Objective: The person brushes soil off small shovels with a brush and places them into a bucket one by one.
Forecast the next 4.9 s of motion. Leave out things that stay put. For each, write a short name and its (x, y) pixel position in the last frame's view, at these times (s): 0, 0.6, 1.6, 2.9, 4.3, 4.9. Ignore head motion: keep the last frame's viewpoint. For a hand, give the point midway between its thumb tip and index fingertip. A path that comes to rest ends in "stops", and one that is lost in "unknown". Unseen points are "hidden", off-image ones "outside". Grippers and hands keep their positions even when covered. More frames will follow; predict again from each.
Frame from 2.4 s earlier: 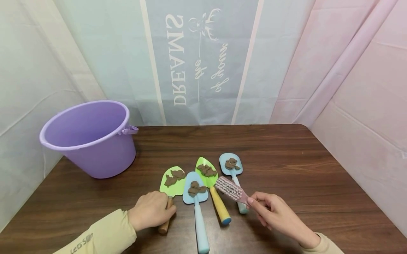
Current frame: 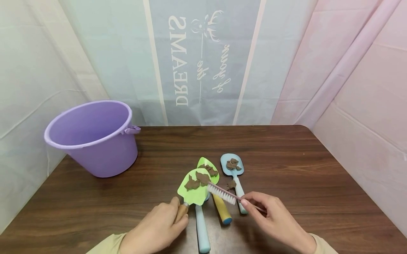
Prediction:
green shovel with wooden handle: (189, 198) (195, 202) (199, 209) (198, 208) (199, 210) (198, 211)
pink scrub brush: (231, 197) (225, 199) (224, 197) (233, 182) (226, 193) (232, 183)
left hand: (186, 217) (190, 224) (194, 231) (191, 233) (194, 235) (191, 237)
right hand: (245, 206) (237, 210) (234, 208) (244, 195) (235, 203) (244, 194)

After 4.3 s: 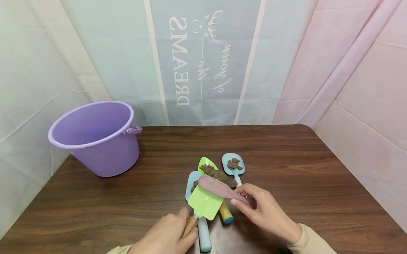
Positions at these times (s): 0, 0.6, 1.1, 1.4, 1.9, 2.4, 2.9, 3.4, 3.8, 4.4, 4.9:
green shovel with wooden handle: (200, 209) (199, 210) (200, 209) (201, 207) (202, 209) (201, 211) (201, 211) (199, 202) (201, 198) (201, 200) (201, 202)
pink scrub brush: (226, 192) (233, 183) (229, 189) (218, 203) (217, 206) (230, 187) (233, 184) (234, 187) (226, 206) (219, 209) (226, 202)
left hand: (195, 234) (192, 235) (193, 234) (195, 233) (196, 234) (194, 236) (193, 236) (193, 228) (195, 222) (196, 223) (195, 229)
right hand: (236, 202) (245, 193) (240, 200) (232, 214) (230, 217) (241, 198) (245, 193) (245, 197) (236, 213) (235, 218) (238, 211)

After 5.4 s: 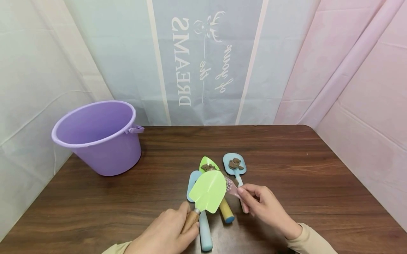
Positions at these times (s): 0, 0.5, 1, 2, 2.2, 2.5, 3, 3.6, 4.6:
green shovel with wooden handle: (202, 202) (202, 201) (204, 200) (204, 203) (204, 203) (203, 202) (187, 186) (174, 170) (150, 148)
pink scrub brush: (233, 190) (234, 189) (224, 206) (235, 181) (235, 181) (237, 181) (233, 193) (231, 197) (232, 199)
left hand: (196, 228) (196, 227) (198, 224) (197, 229) (197, 229) (196, 226) (181, 209) (169, 192) (146, 168)
right hand: (242, 199) (242, 200) (235, 215) (248, 193) (248, 192) (249, 193) (247, 204) (247, 210) (248, 211)

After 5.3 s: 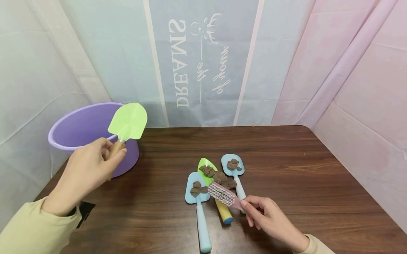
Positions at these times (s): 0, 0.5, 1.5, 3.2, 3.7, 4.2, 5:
green shovel with wooden handle: (124, 134) (111, 124) (103, 127) hidden hidden hidden hidden
left hand: (120, 152) (104, 141) (95, 140) unknown

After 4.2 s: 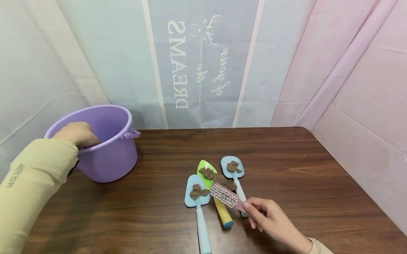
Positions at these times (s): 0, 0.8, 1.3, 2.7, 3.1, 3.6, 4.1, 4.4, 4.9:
pink scrub brush: (233, 200) (231, 199) (234, 196) (238, 191) stops
light blue shovel with triangular blade: (198, 207) (198, 207) (198, 207) (198, 207) (198, 207) (198, 206) (196, 206) (192, 205) (191, 200)
left hand: (96, 146) (117, 139) (161, 174) (202, 222) (203, 223) (200, 222) (196, 222) (191, 218) (188, 215)
right hand: (248, 212) (247, 212) (249, 207) (252, 203) stops

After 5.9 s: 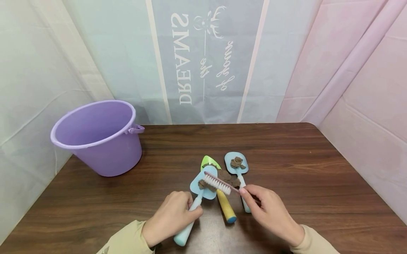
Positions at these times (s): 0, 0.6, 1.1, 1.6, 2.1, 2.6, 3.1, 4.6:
pink scrub brush: (228, 187) (221, 194) (222, 192) (230, 181) (236, 174) (230, 183) (220, 198) (239, 173)
right hand: (246, 199) (234, 203) (235, 202) (242, 191) (248, 183) (244, 193) (233, 209) (251, 184)

